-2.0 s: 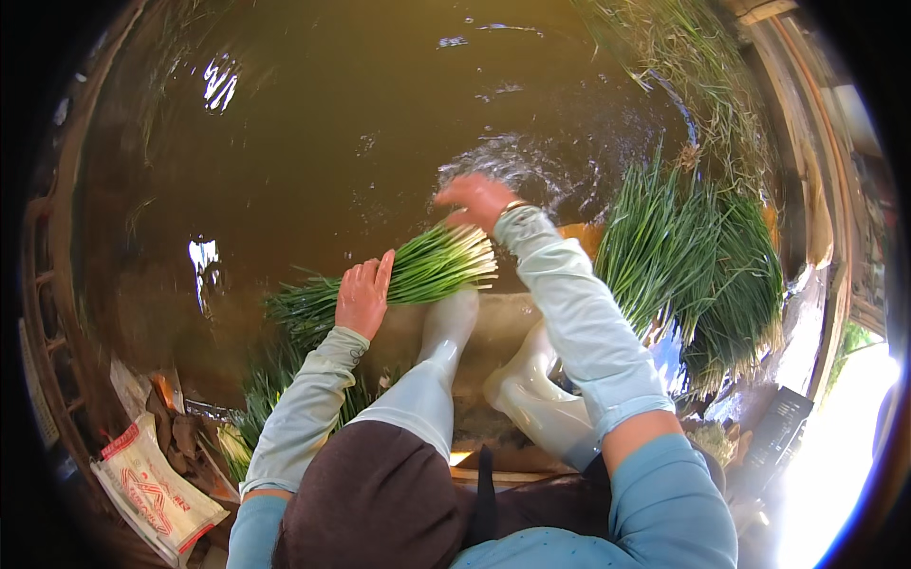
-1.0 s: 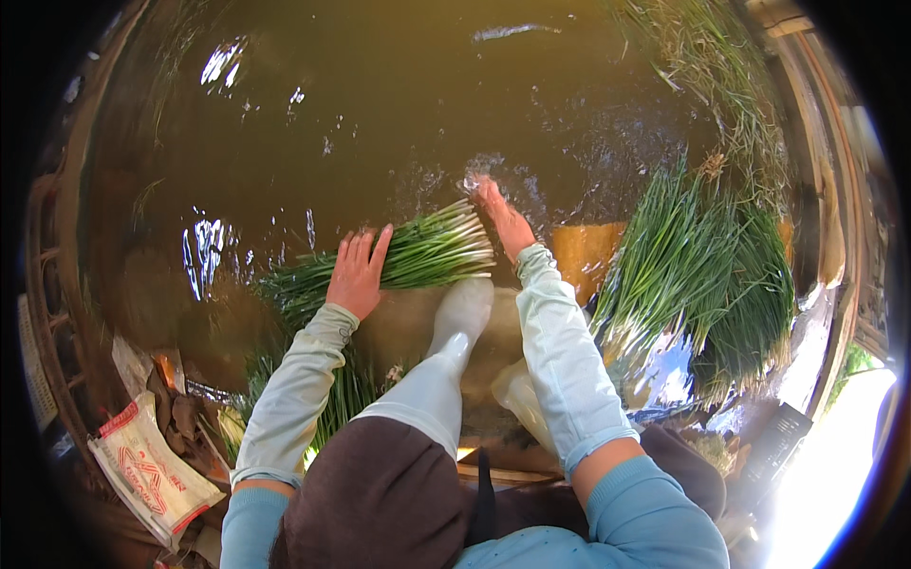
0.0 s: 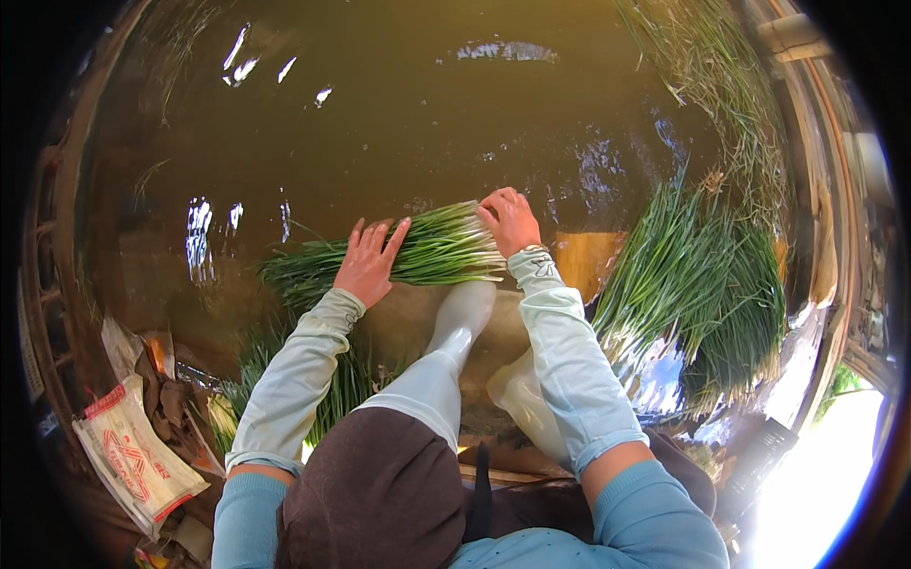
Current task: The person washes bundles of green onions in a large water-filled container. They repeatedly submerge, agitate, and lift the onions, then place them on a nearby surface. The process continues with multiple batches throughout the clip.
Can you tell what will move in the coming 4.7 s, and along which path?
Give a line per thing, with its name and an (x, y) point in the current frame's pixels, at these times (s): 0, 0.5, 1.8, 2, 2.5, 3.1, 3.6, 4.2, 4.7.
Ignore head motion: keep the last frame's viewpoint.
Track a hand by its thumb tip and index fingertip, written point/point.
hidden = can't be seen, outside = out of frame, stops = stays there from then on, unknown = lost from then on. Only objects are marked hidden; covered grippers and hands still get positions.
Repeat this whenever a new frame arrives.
bundle of green onions: (401, 252) (398, 252) (403, 256) (401, 256) (396, 257) (408, 235) (246, 222) (131, 480) (231, 418)
left hand: (385, 269)/(406, 218) (389, 271)/(405, 218) (397, 286)/(410, 223) (397, 282)/(408, 220) (402, 285)/(427, 228) (504, 259)/(471, 174) (253, 211)/(144, 192) (120, 432)/(101, 440) (230, 397)/(212, 389)
right hand: (480, 212)/(486, 210) (472, 217)/(477, 212) (498, 205)/(493, 192) (481, 259)/(495, 196) (480, 248)/(458, 202) (498, 211)/(499, 208) (124, 253)/(75, 223) (800, 233)/(801, 208) (746, 360)/(750, 345)

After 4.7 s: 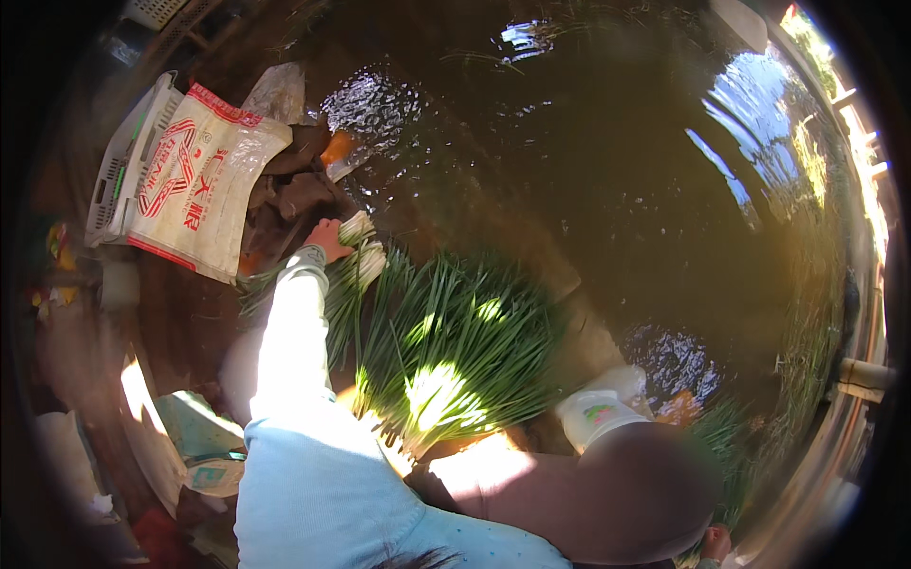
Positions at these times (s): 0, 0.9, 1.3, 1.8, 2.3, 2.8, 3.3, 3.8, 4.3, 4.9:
bundle of green onions: (316, 263) (353, 292) stops
bundle of green onions: (719, 448) (719, 448) (719, 448) (719, 448) (719, 448) (719, 448) (719, 448) (719, 448) (722, 447) (777, 447)
left hand: (350, 252)/(338, 227) (361, 220)/(358, 183) (709, 408)/(711, 401) (648, 432)/(639, 415) (644, 423)/(643, 413) (642, 421)/(637, 409) (627, 430)/(631, 411) (655, 421)/(652, 423) (671, 449)/(657, 422) (766, 412)/(757, 410)
right hand: (709, 529)/(715, 523) (715, 504)/(726, 495) (670, 509)/(673, 505) (657, 495)/(657, 492) (632, 498)/(641, 493) (631, 559)/(636, 555) (617, 485)/(618, 483) (652, 477)/(647, 479) (657, 448)/(660, 450) (735, 409)/(731, 410)

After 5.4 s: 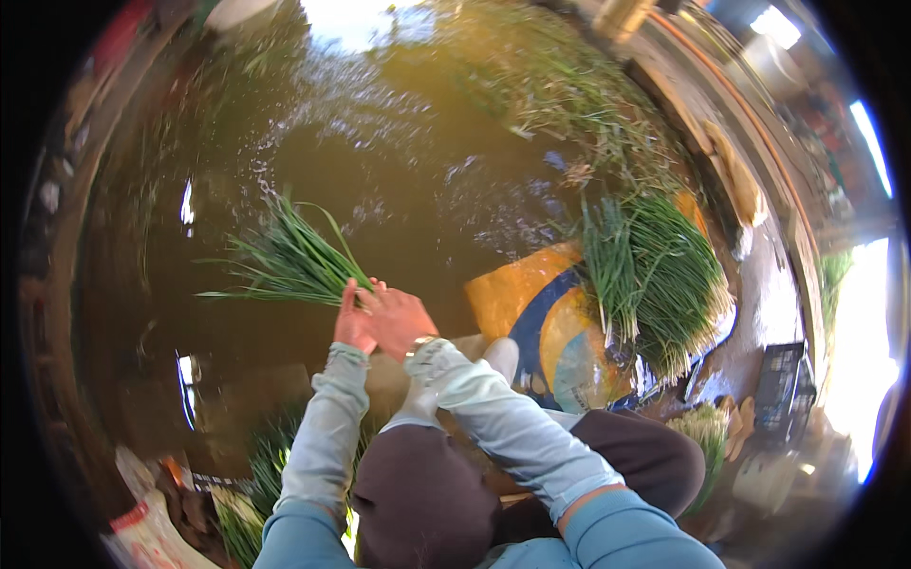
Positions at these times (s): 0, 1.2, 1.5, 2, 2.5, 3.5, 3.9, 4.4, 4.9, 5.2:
bundle of green onions: (310, 266) (321, 296) (321, 293) (326, 295) (318, 289) (326, 299) (330, 295) (337, 296) (334, 286) (332, 280)
left hand: (349, 280)/(373, 278) (373, 313)/(394, 302) (382, 314)/(402, 307) (391, 319)/(408, 306) (377, 325)/(390, 314) (384, 342)/(399, 329) (386, 339)/(401, 333) (397, 329)/(415, 327) (391, 324)/(410, 319) (367, 315)/(391, 309)
right hand: (373, 317)/(369, 290) (446, 286)/(446, 270) (396, 326)/(395, 306) (459, 303)/(449, 296) (397, 305)/(388, 294) (415, 327)/(413, 321) (401, 336)/(400, 330) (485, 330)/(475, 322) (448, 298)/(442, 292) (403, 300)/(410, 293)

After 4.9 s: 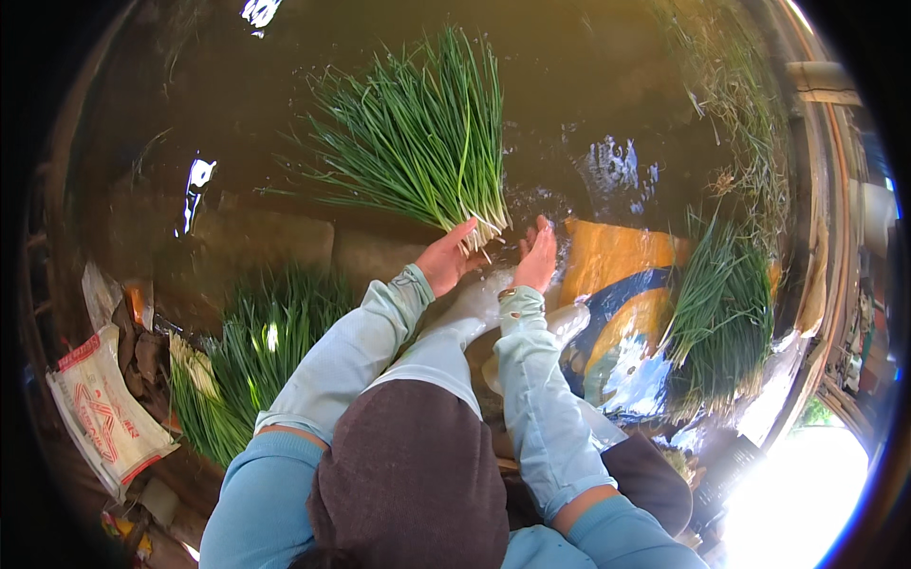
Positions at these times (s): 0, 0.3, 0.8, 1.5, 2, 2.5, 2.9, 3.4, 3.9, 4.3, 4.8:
bundle of green onions: (431, 149) (429, 139) (423, 143) (418, 139) (424, 138) (425, 144) (439, 158) (434, 140) (406, 144) (659, 180) (552, 219)
left hand: (469, 222)/(492, 226) (446, 198)/(475, 203) (469, 204)/(483, 202) (460, 190)/(480, 189) (470, 191)/(493, 192) (476, 208)/(489, 212) (503, 226)/(518, 236) (487, 221)/(498, 226) (470, 205)/(470, 208) (641, 250)/(647, 255) (463, 296)/(460, 299)
right hand: (549, 227)/(540, 213) (495, 199)/(503, 194) (498, 232)/(492, 232) (546, 288)/(538, 290) (783, 167)/(778, 146) (486, 231)/(494, 216) (560, 233)/(547, 224) (504, 202)/(508, 200) (565, 265)/(559, 255) (633, 286)/(649, 272) (489, 269)/(459, 237)

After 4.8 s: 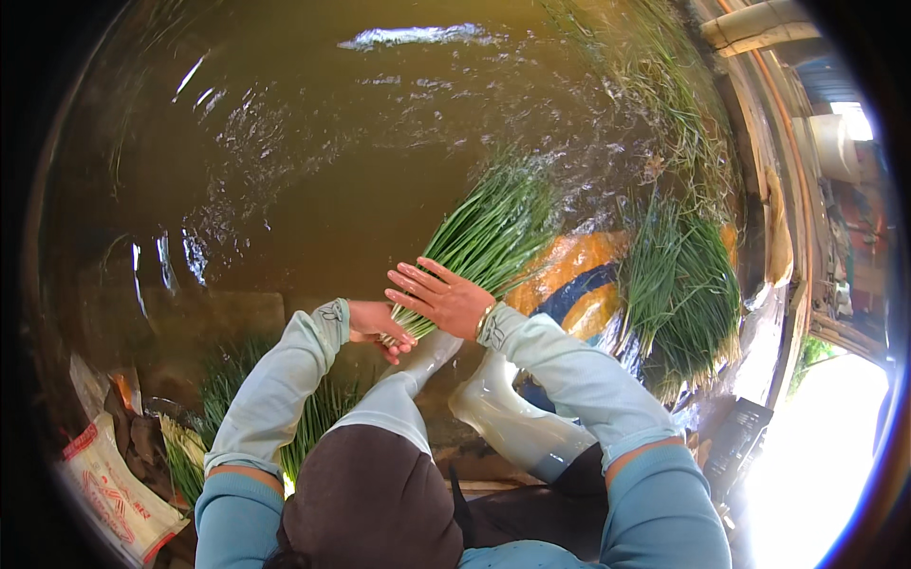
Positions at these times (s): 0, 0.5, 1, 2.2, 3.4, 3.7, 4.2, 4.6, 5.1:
bundle of green onions: (477, 249) (469, 264) (458, 236) (425, 291) (444, 303) (428, 291) (313, 15) (354, 161) (561, 211)
left hand: (409, 339)/(407, 343) (381, 325)/(385, 327) (361, 311)/(373, 299) (398, 252)/(405, 237) (410, 253)/(408, 233) (362, 243)/(369, 244) (392, 51)/(404, 24) (399, 255)/(406, 250) (631, 200)/(616, 183)
right hand: (427, 310)/(391, 287) (423, 286)/(407, 271) (450, 252)/(457, 216) (408, 251)/(416, 212) (351, 273)/(364, 252) (424, 261)/(437, 236) (473, 253)/(488, 224) (487, 324)/(498, 301) (515, 270)/(652, 221)

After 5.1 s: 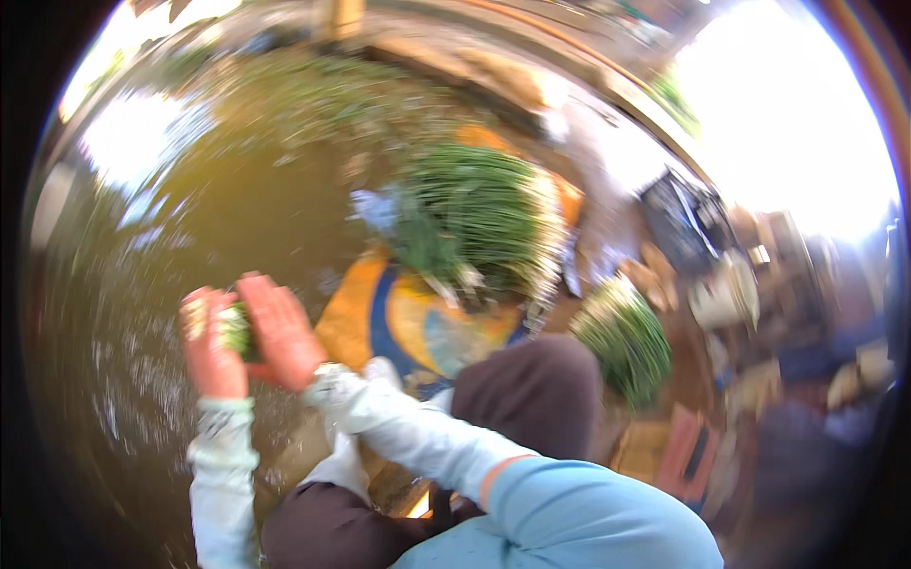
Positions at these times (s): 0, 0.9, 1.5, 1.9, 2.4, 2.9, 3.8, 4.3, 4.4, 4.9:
bundle of green onions: (228, 327) (723, 267) (631, 324) (630, 332) (630, 332) hidden hidden hidden hidden hidden
left hand: (218, 304)/(221, 297) (190, 347)/(187, 334) (247, 457)/(229, 439) (273, 445)/(253, 427) (284, 497)/(257, 483) outside outside outside outside (260, 528)/(251, 528)
right hand: (249, 364)/(252, 283) (710, 264)/(734, 250) (624, 311)/(638, 290) (604, 312)/(625, 295) (618, 294)/(639, 271) (543, 193)/(539, 170) (455, 300)/(444, 285) (441, 338)/(432, 324) (446, 334)/(435, 322) (429, 366)/(420, 346)

